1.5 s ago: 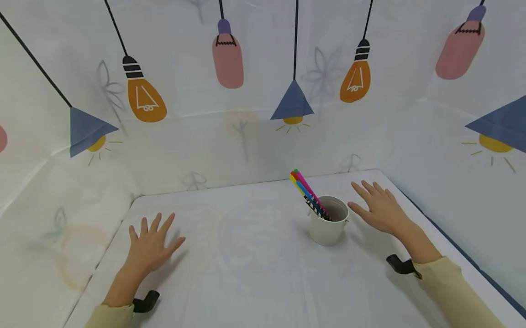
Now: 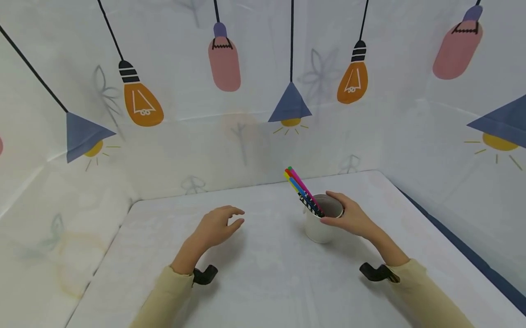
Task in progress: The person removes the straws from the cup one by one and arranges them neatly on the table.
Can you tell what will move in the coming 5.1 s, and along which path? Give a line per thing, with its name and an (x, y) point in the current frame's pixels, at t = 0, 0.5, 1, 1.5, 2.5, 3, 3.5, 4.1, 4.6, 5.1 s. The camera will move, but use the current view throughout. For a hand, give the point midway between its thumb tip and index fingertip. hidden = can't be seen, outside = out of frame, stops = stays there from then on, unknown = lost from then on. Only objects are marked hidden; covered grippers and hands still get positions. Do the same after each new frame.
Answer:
blue straw: (306, 196) (302, 193) (302, 193) (302, 192) (308, 188) (291, 164) (260, 155) (267, 193) (275, 209) (282, 215)
yellow straw: (298, 191) (294, 189) (298, 176) stops
left hand: (243, 221) (269, 206) (294, 192) (302, 190) (304, 178) (276, 138) (253, 125) (265, 166) (274, 184) (281, 194)

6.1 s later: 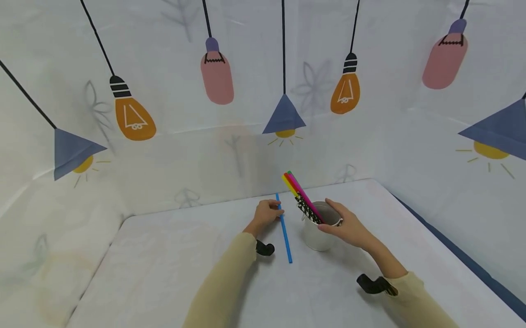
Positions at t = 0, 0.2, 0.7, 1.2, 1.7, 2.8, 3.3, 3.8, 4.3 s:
yellow straw: (297, 196) (297, 196) (297, 196) (297, 196) (297, 196) (297, 196) (295, 207) stops
left hand: (283, 210) (284, 210) (284, 211) (285, 211) (286, 211) (283, 193) (295, 193) (296, 199) (296, 197)

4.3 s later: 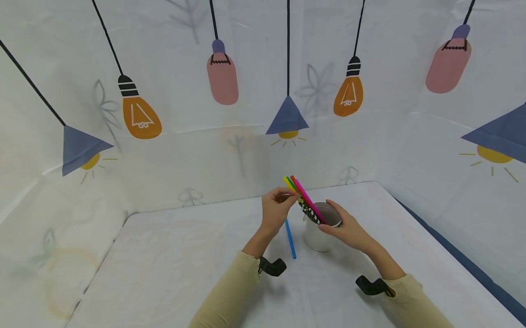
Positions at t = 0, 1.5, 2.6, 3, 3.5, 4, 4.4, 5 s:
yellow straw: (302, 200) (259, 170) (259, 206) (265, 217) (272, 223) (276, 226) stops
left hand: (299, 197) (243, 150) (256, 182) (264, 194) (269, 201) (273, 204) (274, 207) (276, 210)

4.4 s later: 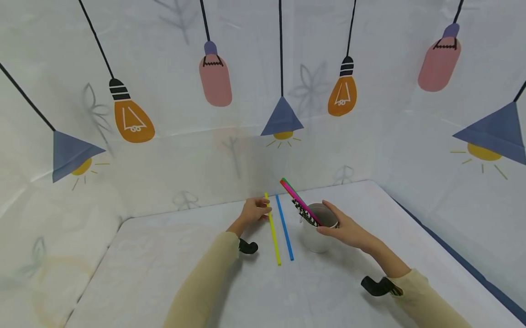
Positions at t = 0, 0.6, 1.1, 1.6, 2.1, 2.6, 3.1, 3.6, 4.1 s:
left hand: (271, 208) (272, 211) (273, 212) (272, 213) (272, 212) (280, 204) (294, 197) stops

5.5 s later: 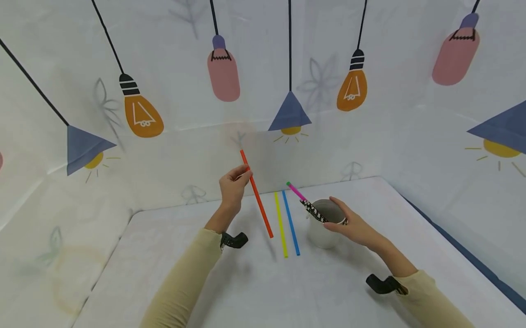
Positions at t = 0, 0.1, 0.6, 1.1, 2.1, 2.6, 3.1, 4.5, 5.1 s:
red-orange straw: (256, 194) (257, 197) (262, 213) (266, 221) (271, 225) stops
left hand: (250, 169) (252, 173) (259, 188) (265, 199) (270, 205) (270, 208) (270, 210) stops

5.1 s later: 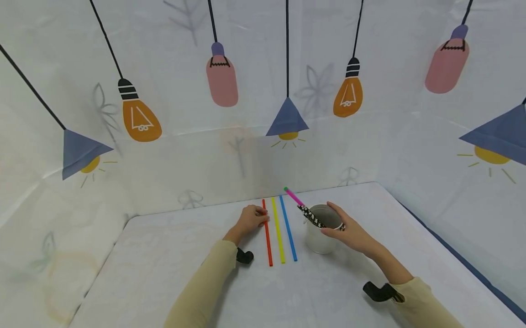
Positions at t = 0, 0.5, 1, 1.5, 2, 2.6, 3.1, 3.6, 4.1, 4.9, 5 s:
red-orange straw: (267, 232) (268, 232) (271, 232) (271, 232) (272, 232) (270, 232) (269, 232) (274, 241) stops
left hand: (269, 218) (268, 217) (266, 210) (275, 213) (272, 222) (271, 225) (270, 224) (269, 221) (284, 198) (295, 203) (294, 204)

